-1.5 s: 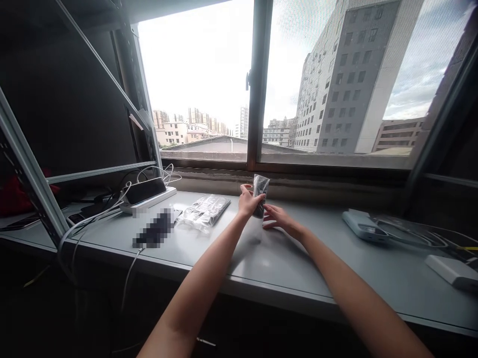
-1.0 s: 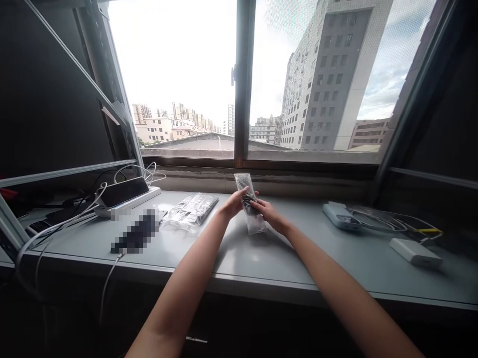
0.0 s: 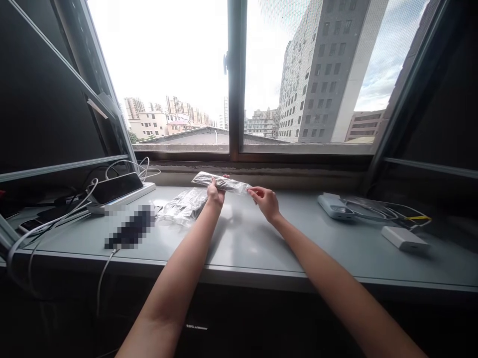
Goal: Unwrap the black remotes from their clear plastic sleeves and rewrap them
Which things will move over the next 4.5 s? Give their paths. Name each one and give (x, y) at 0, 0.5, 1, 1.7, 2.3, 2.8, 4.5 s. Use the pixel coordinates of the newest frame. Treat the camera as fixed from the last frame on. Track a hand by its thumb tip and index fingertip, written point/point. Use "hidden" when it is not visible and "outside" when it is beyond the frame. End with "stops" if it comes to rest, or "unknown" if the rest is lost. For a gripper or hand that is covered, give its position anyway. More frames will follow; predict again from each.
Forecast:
black remote control: (221, 183) (220, 182) (220, 184) (229, 189) (234, 188) (222, 196) (229, 196)
clear plastic sleeve: (222, 183) (223, 182) (223, 185) (228, 188) (232, 187) (215, 193) hidden
left hand: (213, 177)/(218, 173) (217, 179)/(224, 175) (215, 179)/(222, 174) (224, 183)/(230, 181) (226, 183)/(238, 181) (202, 187)/(212, 178) unknown
right hand: (249, 188)/(247, 192) (245, 195)/(242, 190) (257, 201)/(242, 195) (252, 196)/(250, 199) (250, 195)/(249, 198) (245, 203)/(238, 203) (244, 203)/(231, 200)

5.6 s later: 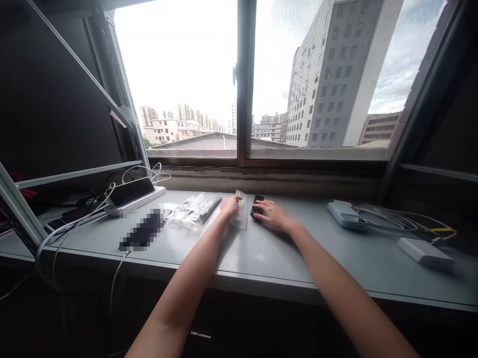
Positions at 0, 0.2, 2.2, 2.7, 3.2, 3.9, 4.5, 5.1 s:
black remote control: (258, 206) (258, 205) (267, 199) stops
clear plastic sleeve: hidden (245, 210) (253, 217) stops
black remote control: (208, 207) (208, 207) (206, 207) (225, 206) (227, 204) (231, 201) (241, 198) (244, 201)
clear plastic sleeve: (204, 212) (204, 212) (202, 214) (222, 208) (226, 206) (233, 204) (241, 199) (244, 201)

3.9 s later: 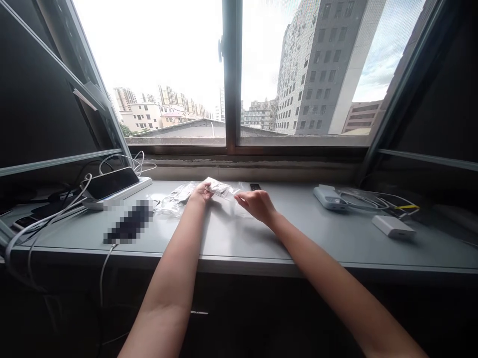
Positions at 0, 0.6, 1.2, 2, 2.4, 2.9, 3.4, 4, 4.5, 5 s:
black remote control: (220, 190) (230, 186) (233, 189) (227, 188) (221, 195) (230, 182) (216, 188) (225, 188) (277, 190) (271, 195)
clear plastic sleeve: (223, 192) (231, 187) (234, 189) (226, 188) (220, 194) (228, 182) (213, 186) (198, 174) (212, 177) (234, 184)
left hand: (211, 184)/(211, 182) (218, 182)/(221, 180) (227, 184)/(234, 183) (215, 180)/(223, 179) (204, 186)/(209, 181) (216, 175)/(226, 174) (199, 177)/(207, 171) (208, 177)/(213, 171) (217, 177)/(221, 173) (239, 178)/(240, 177)
right hand: (237, 196)/(241, 202) (243, 190)/(252, 200) (246, 190)/(242, 191) (242, 195)/(245, 201) (241, 199)/(247, 207) (246, 190)/(249, 199) (244, 193)/(233, 191) (244, 194)/(238, 191) (290, 196)/(287, 195) (276, 202)/(274, 202)

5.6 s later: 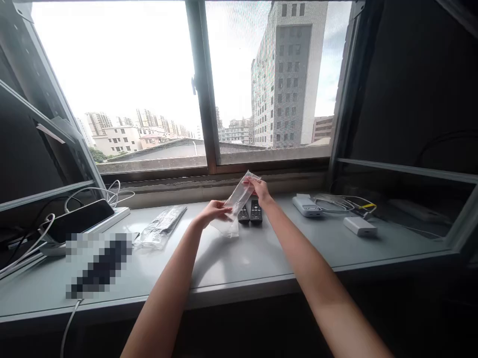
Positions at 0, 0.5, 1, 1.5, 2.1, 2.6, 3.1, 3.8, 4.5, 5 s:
clear plastic sleeve: (238, 201) (237, 208) (241, 201) (241, 208) (229, 214) (232, 218) (226, 228) stops
black remote control: (170, 219) (170, 219) (170, 219) (170, 219) (170, 219) (170, 219) (170, 219) (175, 218) (188, 219) (201, 210)
clear plastic sleeve: (164, 227) (164, 227) (164, 227) (164, 227) (164, 227) (164, 227) (164, 227) (167, 227) (191, 224) (201, 211)
left hand: (236, 209)/(237, 208) (236, 208)/(233, 212) (234, 205)/(228, 209) (232, 215)/(229, 218) (224, 215)/(218, 215) (224, 214)/(219, 220) (224, 219)/(220, 224) (185, 220)/(184, 217) (197, 217)/(188, 214) (200, 203)/(206, 201)
right hand: (247, 175)/(244, 180) (251, 179)/(246, 183) (258, 178)/(252, 180) (259, 178)/(256, 181) (256, 205)/(258, 202) (259, 202)/(258, 202) (252, 204)/(255, 203) (254, 204)/(257, 201) (259, 202)/(259, 200) (223, 204)/(218, 200)

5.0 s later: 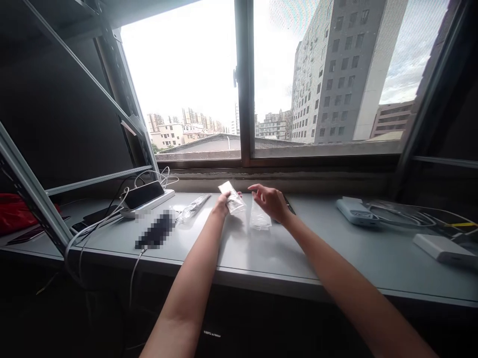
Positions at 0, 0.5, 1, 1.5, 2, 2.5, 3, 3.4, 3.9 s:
black remote control: (233, 198) (234, 196) (243, 195) (247, 196) (248, 196) (250, 196) (246, 194) stops
clear plastic sleeve: (233, 199) (233, 196) (242, 194) (245, 194) (246, 194) (248, 194) (244, 192) stops
left hand: (232, 192)/(238, 191) (230, 191)/(235, 187) (243, 192)/(248, 190) (246, 191)/(251, 188) (246, 191)/(249, 189) (246, 190)/(257, 190) (240, 188)/(250, 186) stops
right hand: (255, 195)/(250, 191) (249, 203)/(246, 203) (253, 200)/(254, 203) (258, 194)/(259, 196) (254, 197)/(258, 198) (263, 198)/(257, 201) (259, 198)/(253, 201) (260, 198)/(256, 202) (257, 200)/(251, 201)

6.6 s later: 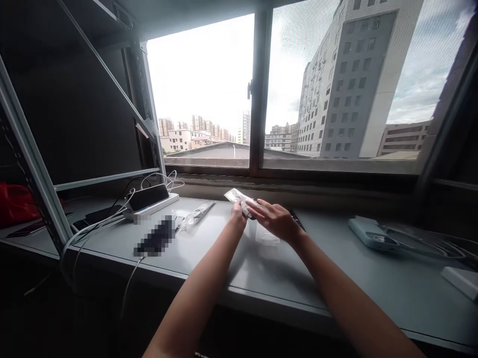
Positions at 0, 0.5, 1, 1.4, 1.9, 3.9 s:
black remote control: (246, 205) (240, 215) (304, 203) (314, 216) (307, 218) (309, 222)
clear plastic sleeve: (240, 200) (230, 204) (255, 205) (265, 217) (266, 219) (269, 226)
left hand: (240, 199)/(249, 196) (227, 202)/(236, 196) (254, 204)/(255, 201) (263, 214)/(262, 205) (260, 216)/(262, 209) unknown
right hand: (260, 212)/(249, 208) (253, 226)/(244, 224) (323, 213)/(315, 207) (328, 225)/(318, 218) (319, 233)/(311, 226) (320, 236)/(317, 220)

